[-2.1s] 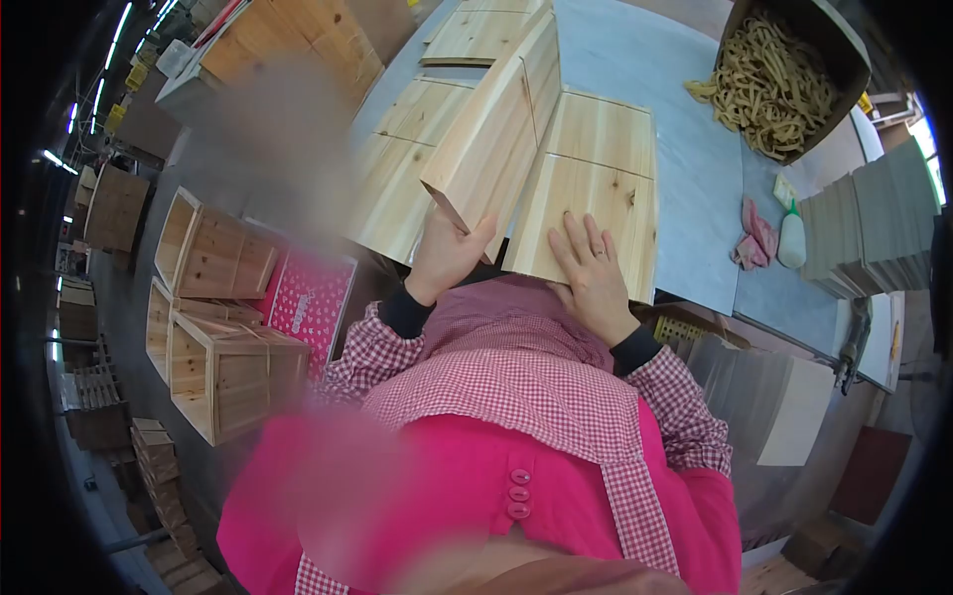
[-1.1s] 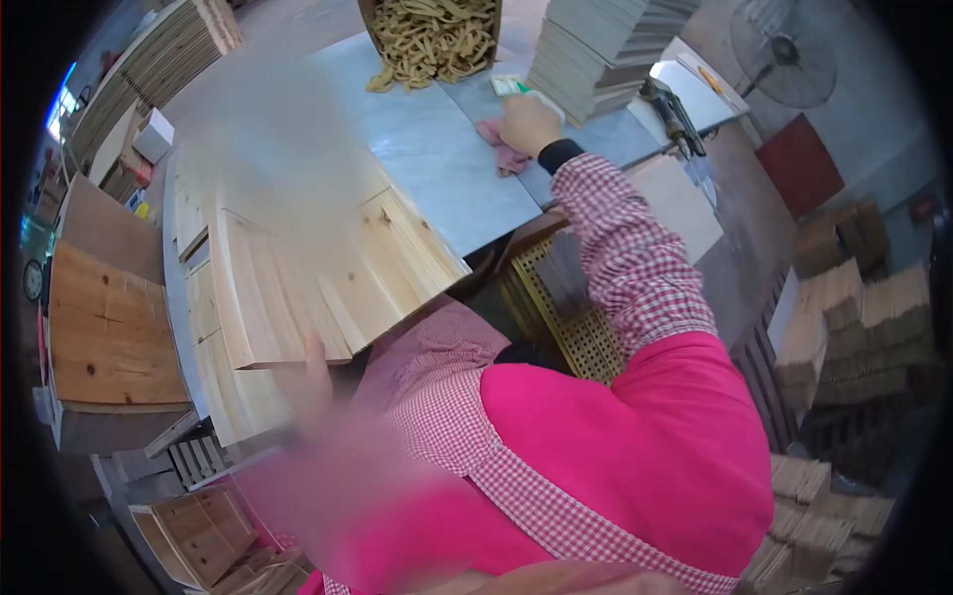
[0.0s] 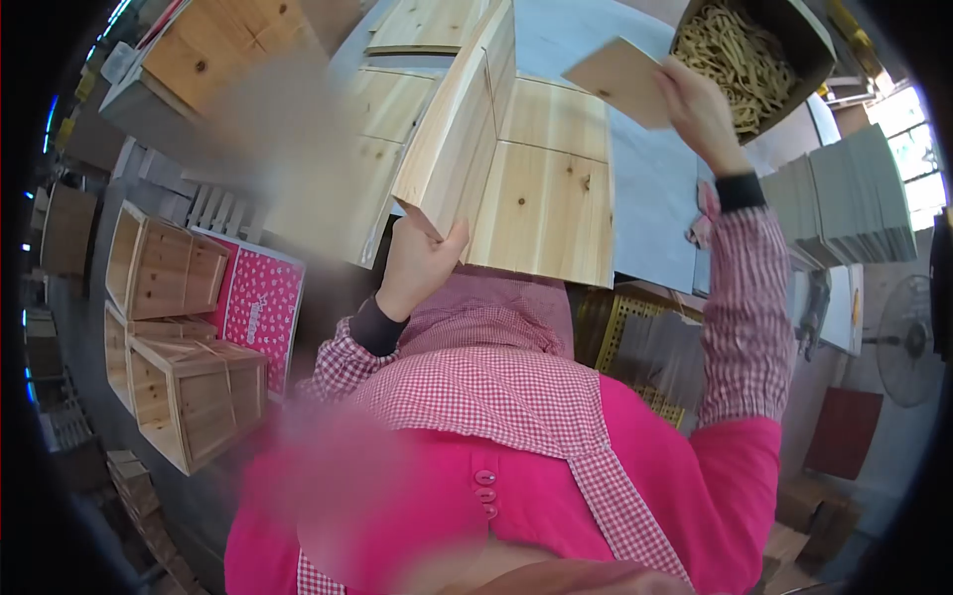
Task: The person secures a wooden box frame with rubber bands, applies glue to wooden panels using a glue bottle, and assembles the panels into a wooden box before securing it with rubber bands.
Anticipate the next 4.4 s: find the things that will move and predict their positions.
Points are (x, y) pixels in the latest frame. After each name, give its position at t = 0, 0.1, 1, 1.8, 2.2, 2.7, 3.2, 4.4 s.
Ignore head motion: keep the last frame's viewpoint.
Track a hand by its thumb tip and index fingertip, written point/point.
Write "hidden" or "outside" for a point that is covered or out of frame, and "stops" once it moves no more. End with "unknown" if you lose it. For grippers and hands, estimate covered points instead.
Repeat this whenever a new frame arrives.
pine side panel with groove: (459, 126) (452, 128) (439, 133) (441, 136) (440, 134) (458, 131) (466, 124) (506, 134)
small plywood square: (622, 82) (593, 60) (572, 48) (573, 47) (576, 47) (574, 50) (570, 47) hidden
left hand: (457, 221)/(443, 231) (459, 220)/(448, 215) (457, 229)/(444, 205) (458, 231)/(444, 207) (458, 231)/(445, 208) (474, 236)/(463, 213) (477, 228)/(465, 200) (687, 369)/(685, 359)
right hand: (662, 78)/(664, 75) (622, 48)/(625, 45) (568, 31)/(578, 24) (571, 36)/(582, 21) (571, 39)/(586, 25) (569, 39)/(580, 28) (567, 38)/(573, 21) (781, 367)/(790, 374)

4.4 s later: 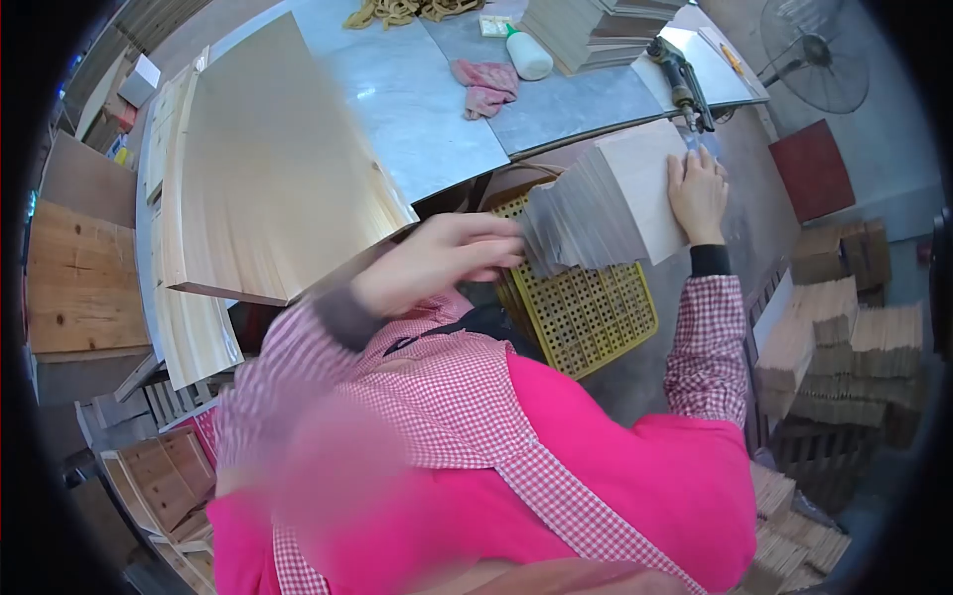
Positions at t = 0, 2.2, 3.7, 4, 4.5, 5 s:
pine side panel with groove: (253, 178) (253, 178) (218, 234) (213, 244) (201, 232) (204, 211)
larger pinkish plywood divider: (643, 186) hidden (255, 136) (251, 141) (262, 137) (254, 147)

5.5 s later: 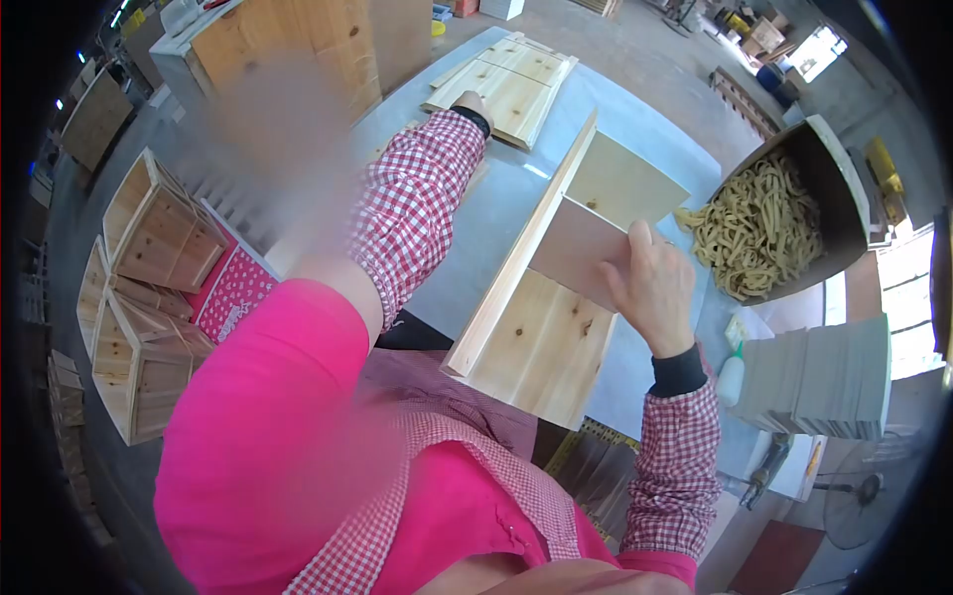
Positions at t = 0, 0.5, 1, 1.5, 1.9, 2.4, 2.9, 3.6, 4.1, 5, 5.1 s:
pine side panel with groove: (521, 250) (521, 250) (521, 250) (482, 240) (447, 246) (438, 247) (437, 253) (453, 288) (470, 276) (465, 335) (465, 335)
larger pinkish plywood divider: (581, 253) (601, 265) (601, 265) (601, 265) (601, 265) (601, 265) (601, 265) (585, 284) (593, 267) stops
pine panel with cross brace: (506, 82) (541, 11) (821, 394) (713, 412) (688, 405) (678, 410) (671, 389) (650, 375) (653, 358) (618, 400) (618, 400)
framed pine panel: (367, 275) (367, 275) (367, 275) (367, 275) (367, 275) (367, 275) (367, 275) hidden hidden (342, 143) (514, 75)
left hand: (483, 98)/(475, 98) (512, 2)/(533, 6) (691, 423)/(687, 409) (672, 158)/(657, 137) (643, 159)/(629, 149) (624, 141)/(609, 131) (614, 141)/(599, 129) (585, 238)/(577, 224) (520, 155)/(540, 173) (323, 196)/(324, 163) (402, 215)/(422, 153)
right hand: (612, 267)/(637, 250) (619, 237)/(672, 191) (746, 410)/(764, 393) (671, 460)/(690, 446) (647, 459)/(644, 462) (621, 484)/(627, 477) (600, 479)/(614, 469) (696, 350)/(652, 334) (691, 327)/(657, 316) (769, 476)/(771, 436) (700, 520)/(750, 484)

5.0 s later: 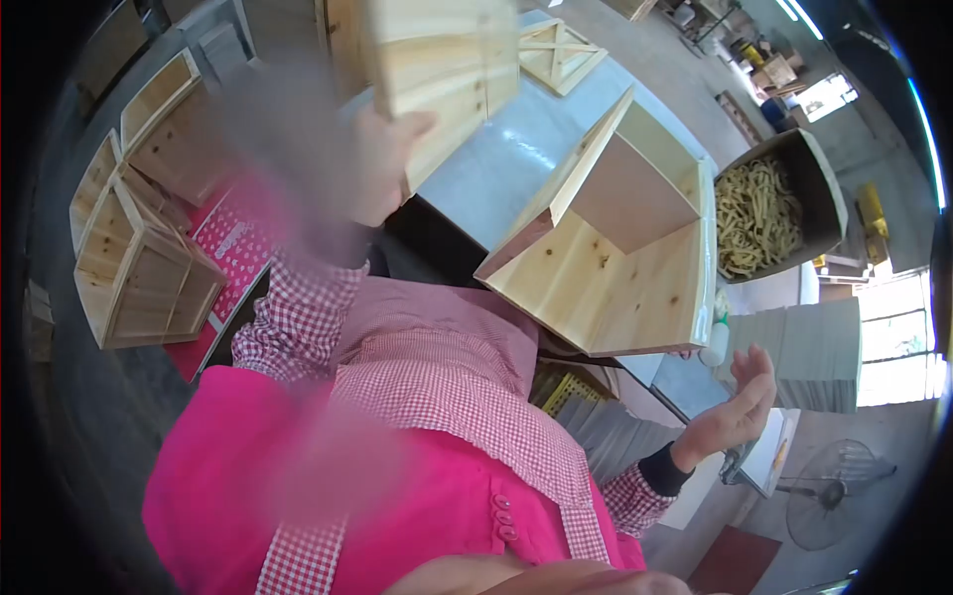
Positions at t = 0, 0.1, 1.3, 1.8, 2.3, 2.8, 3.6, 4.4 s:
framed pine panel: (444, 74) (620, 59) (659, 203) (660, 210) (669, 217) (664, 219) (649, 207) (649, 207)
left hand: (429, 112)/(424, 88) (535, 129)/(565, 90) (563, 226)/(586, 184) (545, 203)/(574, 173) (540, 205)/(558, 171) (545, 216)/(562, 177) (503, 205)/(501, 156) (483, 161)/(499, 123)
right hand: (765, 376)/(763, 350) (737, 362)/(765, 333) (685, 300)/(682, 258) (673, 305)/(690, 277) (702, 338)/(724, 315) (700, 340)/(721, 315) (701, 240)/(704, 243) (810, 213)/(811, 202)

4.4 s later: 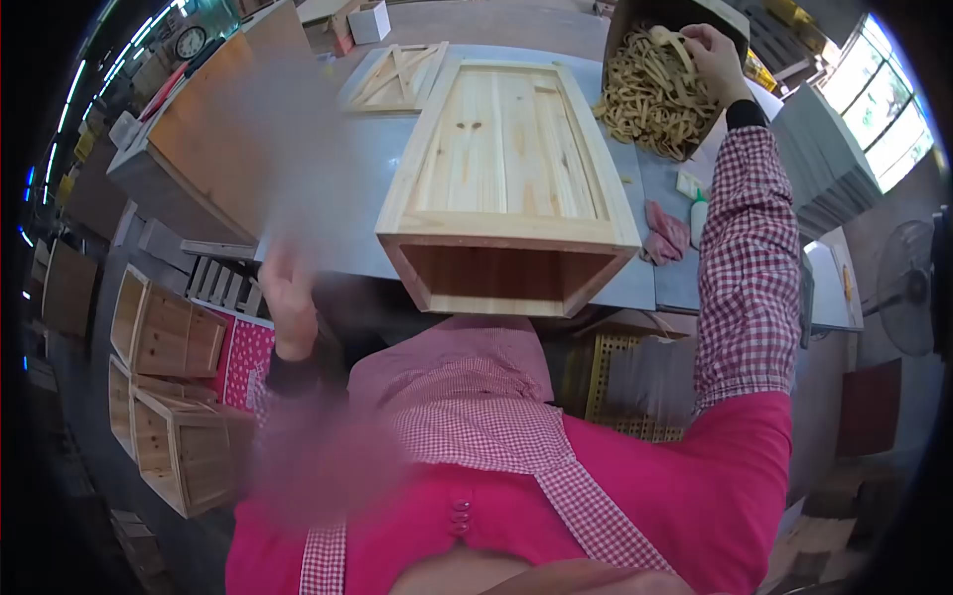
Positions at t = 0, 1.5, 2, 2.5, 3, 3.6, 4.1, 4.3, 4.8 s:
tan rubber band: (673, 45) (477, 307) (393, 225) (468, 195) (490, 147) (439, 175) (500, 119) (514, 122) (514, 122)
left hand: (308, 242)/(306, 203) (380, 302)/(373, 294) (396, 300)/(405, 275) (573, 267)/(613, 243) (604, 265)/(620, 247) (407, 242)/(381, 203) (396, 234)/(398, 198) (391, 234)/(390, 198) (381, 236)/(370, 193)
right hand: (690, 38)/(684, 27) (635, 293)/(638, 301) (607, 278)/(612, 273) (620, 242)/(621, 232) (601, 121)/(606, 121) (460, 164)/(459, 147) (501, 91)/(515, 87) (613, 87)/(626, 95) (615, 182)/(609, 177)

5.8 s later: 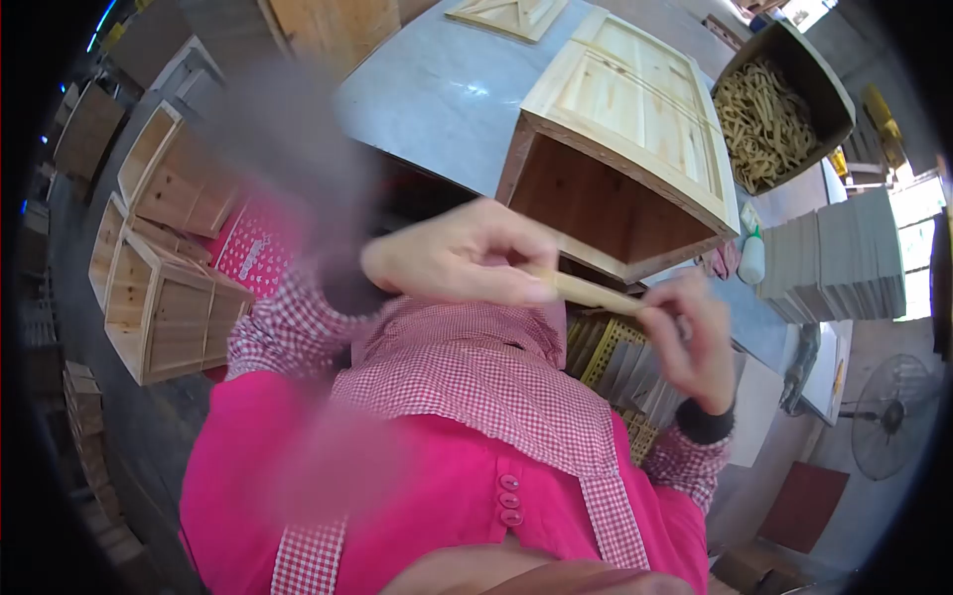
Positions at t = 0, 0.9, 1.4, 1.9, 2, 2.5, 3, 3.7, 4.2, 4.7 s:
pine side panel with groove: (515, 164) (515, 164) (515, 164) (504, 181) (503, 180) hidden hidden hidden hidden hidden
knotty pine panel with groove: (573, 208) (573, 208) (573, 208) (631, 200) (633, 205) hidden hidden hidden hidden hidden
pine panel with cross brace: (670, 238) (670, 238) (670, 238) (670, 259) (670, 259) hidden hidden (723, 129) (783, 143) hidden
framed pine panel: (640, 112) (640, 112) (640, 112) (629, 113) (628, 113) (630, 110) (634, 89) (641, 104) (717, 128) hidden
tan rubber band: (648, 82) (648, 82) (648, 82) (633, 96) (635, 95) (663, 49) (611, 120) (617, 151) (691, 157) hidden
tan rubber band: (593, 293) (470, 150) (643, 80) (636, 91) (638, 90) (669, 45) (615, 120) (623, 150) (700, 157) hidden
left hand: (530, 292)/(525, 284) (449, 217)/(478, 197) (448, 129)/(454, 111) (596, 36)/(586, 55) (602, 39)/(589, 58) outside (557, 8)/(535, 17) (754, 24)/outside (766, 70)/(760, 62) unknown
right hand: (659, 309)/(666, 310) (656, 280)/(662, 281) (737, 231)/(740, 217) (710, 90)/(698, 103) (705, 87)/(698, 110) (760, 53)/(775, 42) (690, 101)/(736, 88) (653, 136)/(636, 150) (697, 79)/(685, 87) unknown

